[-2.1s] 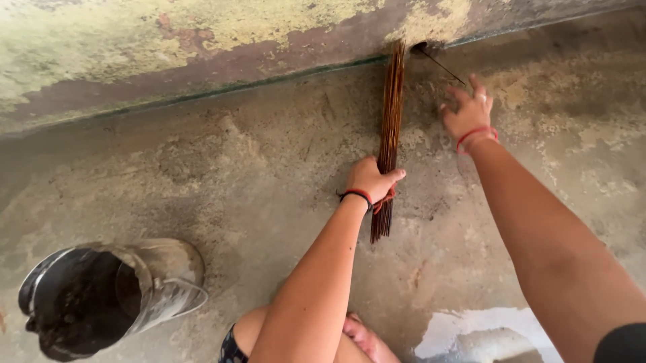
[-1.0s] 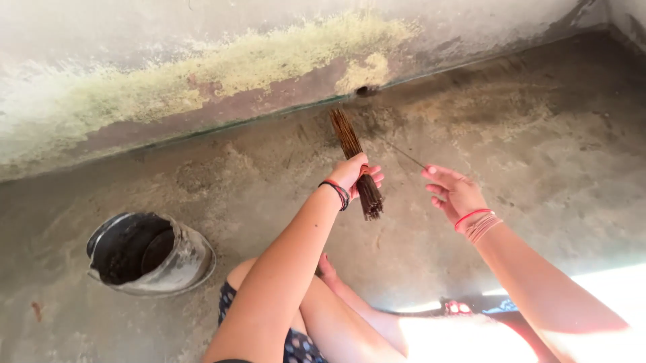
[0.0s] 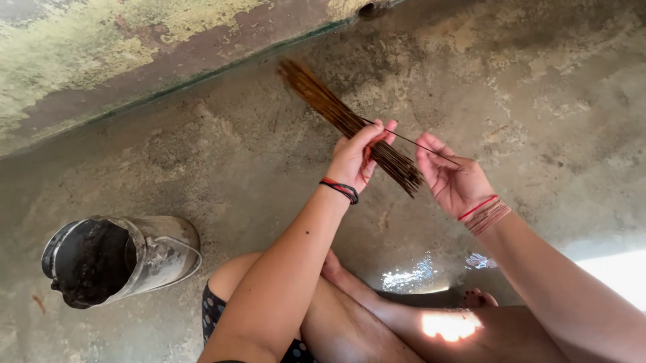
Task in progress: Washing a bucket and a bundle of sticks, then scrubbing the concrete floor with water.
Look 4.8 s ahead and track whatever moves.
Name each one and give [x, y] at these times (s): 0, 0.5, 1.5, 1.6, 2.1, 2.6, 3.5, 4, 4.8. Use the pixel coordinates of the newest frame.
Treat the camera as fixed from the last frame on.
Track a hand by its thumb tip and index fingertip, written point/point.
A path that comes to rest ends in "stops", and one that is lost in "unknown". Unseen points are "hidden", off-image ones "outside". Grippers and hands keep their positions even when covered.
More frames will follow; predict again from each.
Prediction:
bundle of brown sticks (hand broom): [353, 128] [350, 130] [398, 112] [398, 110] [407, 114] [418, 118] [429, 117] [441, 116] [431, 112]
single thin stick: [409, 140] [396, 136] [473, 118] [475, 117] [471, 119] [463, 120] [451, 121] hidden hidden
left hand: [378, 126]/[381, 127] [369, 123]/[373, 125] [387, 148]/[398, 141] [391, 151]/[398, 139] [398, 164]/[395, 132] [410, 168]/[405, 135] [410, 171]/[406, 137] [413, 178]/[409, 142] [413, 170]/[407, 135]
right hand: [435, 154]/[424, 135] [413, 171]/[406, 151] [467, 116]/[483, 107] [469, 115]/[485, 105] [456, 118]/[476, 110] [432, 135]/[446, 129] [433, 132]/[438, 131] [453, 125]/[453, 125] [434, 140]/[435, 141]

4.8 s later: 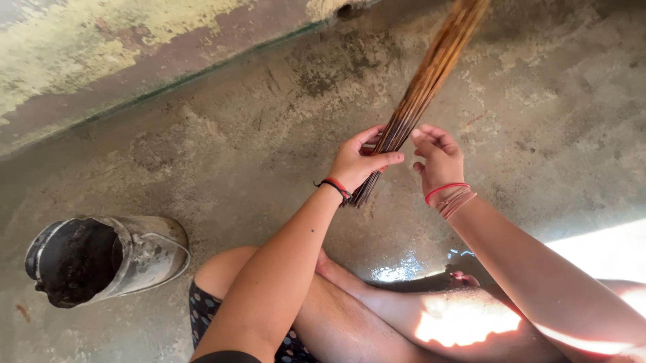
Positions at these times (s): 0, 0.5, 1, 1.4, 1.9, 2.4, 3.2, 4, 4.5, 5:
bundle of brown sticks (hand broom): [414, 104] [474, 117] [457, 97] [433, 80] [384, 93] [391, 86] [479, 91] [385, 92] [367, 102] [356, 110]
left hand: [399, 160]/[392, 127] [367, 113]/[384, 119] [356, 106]/[368, 105] [350, 109]/[359, 105] [353, 109]/[360, 107] [347, 112]/[350, 113] [337, 109]/[341, 106] [346, 105]/[352, 104] [336, 99]/[341, 97] [335, 94]/[339, 92]
right hand: [418, 131]/[419, 132] [437, 142]/[465, 137] [419, 135]/[447, 117] [425, 115]/[445, 85] [411, 155]/[418, 116] [417, 132]/[413, 103] [461, 115]/[490, 90] [382, 126]/[410, 97] [350, 144]/[372, 125] [347, 155]/[362, 134]

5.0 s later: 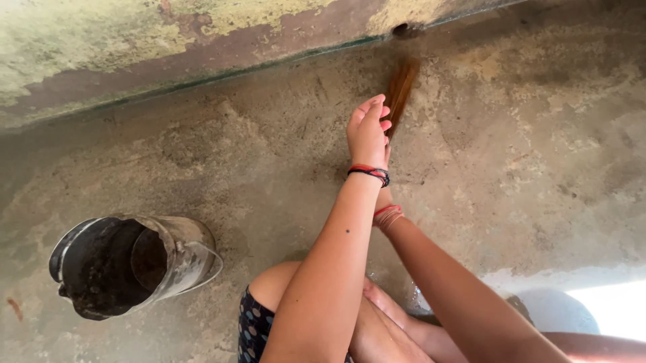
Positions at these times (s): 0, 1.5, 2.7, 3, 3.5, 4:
bundle of brown sticks (hand broom): [394, 121] [526, 125] [461, 162] [511, 150] [629, 119] outside
left hand: [379, 101]/[382, 100] [403, 122]/[406, 125] [433, 192]/[430, 181] [431, 199]/[436, 188] [472, 194]/[464, 160] [517, 202]/[495, 130]
right hand: [381, 166]/[393, 146] [491, 146]/[528, 132] [444, 192]/[458, 175] [496, 182]/[501, 167] [618, 167]/[644, 136] [636, 169]/outside

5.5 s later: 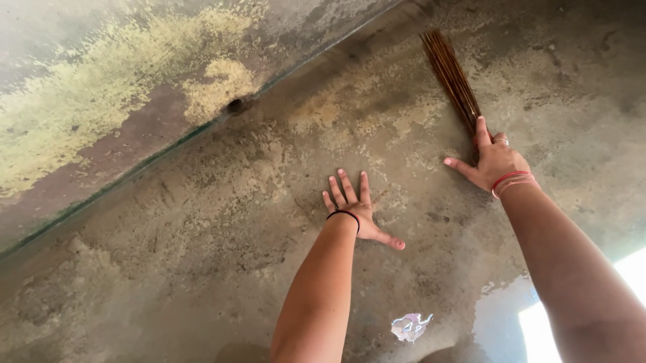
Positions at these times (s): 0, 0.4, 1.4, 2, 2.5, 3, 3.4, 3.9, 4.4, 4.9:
bundle of brown sticks (hand broom): [463, 99] [460, 97] [388, 100] [349, 125] [440, 139] [379, 158] [321, 161] [374, 119] [340, 177] [239, 212]
left hand: [400, 248]/[360, 171] [396, 246]/[359, 170] [393, 248]/[356, 163] [393, 244]/[357, 163] [342, 206]/[339, 177] [253, 212]/[264, 193] [287, 176]/[288, 161] [280, 190]/[281, 175] [294, 190]/[294, 177] [257, 179]/[255, 171]
right hand: [446, 159]/[486, 112] [451, 153]/[484, 115] [416, 139]/[414, 105] [380, 174]/[375, 142] [418, 181]/[440, 151] [347, 202]/[375, 175] [321, 208]/[339, 168] [366, 159]/[387, 124] [316, 218]/[346, 189] [300, 245]/[289, 208]

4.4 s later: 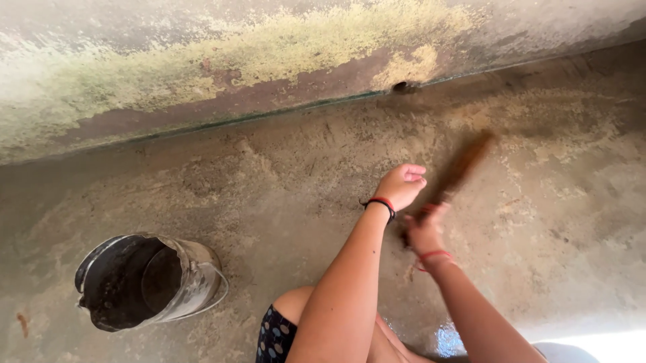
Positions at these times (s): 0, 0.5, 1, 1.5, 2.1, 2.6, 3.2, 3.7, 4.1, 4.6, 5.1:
bundle of brown sticks (hand broom): [447, 188] [369, 183] [502, 154] [489, 176] [415, 169] [408, 163] [444, 154] [407, 153] [399, 150] [435, 162] [439, 154]
left hand: [424, 181]/[423, 172] [404, 161]/[401, 156] [412, 168]/[410, 161] [417, 170]/[413, 162] [414, 173]/[410, 165] [410, 172]/[407, 165] [413, 173]/[410, 166] [413, 168]/[410, 161] [411, 163]/[409, 155] [415, 166]/[415, 158] [420, 175]/[418, 166]
right hand: [412, 214]/[447, 199] [412, 225]/[414, 193] [487, 187]/[506, 169] [457, 193]/[472, 186] [395, 204]/[423, 188] [443, 212]/[438, 186] [448, 190]/[462, 168] [392, 188]/[404, 172] [372, 214]/[395, 185] [462, 215]/[465, 187] [437, 193]/[455, 176]

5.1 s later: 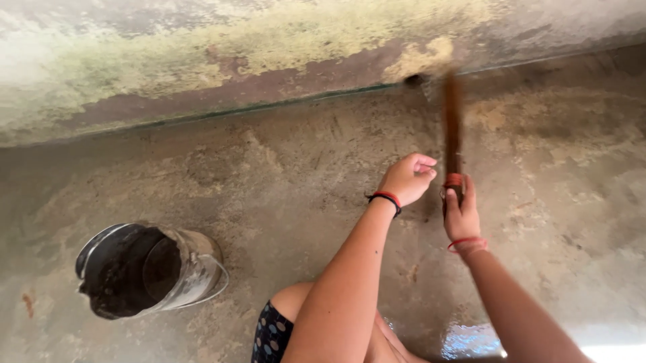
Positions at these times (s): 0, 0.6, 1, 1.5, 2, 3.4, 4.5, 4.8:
bundle of brown sticks (hand broom): [453, 151] [451, 179] [468, 218] [494, 228] [494, 228] [494, 228] [529, 209] [518, 226]
worn metal bucket: [150, 269] [150, 269] [150, 269] [150, 269] [183, 269] outside outside outside
left hand: [433, 171]/[432, 163] [444, 183]/[442, 172] [434, 221]/[436, 209] [288, 207]/[277, 191] [160, 270]/[137, 261] outside [464, 220]/[461, 195] [459, 231]/[440, 202]
right hand: [450, 191]/[469, 175] [434, 222]/[458, 201] [438, 255]/[442, 249] [328, 194]/[328, 186] [231, 233]/[249, 200] outside outside/[645, 216] [523, 202]/[504, 200]

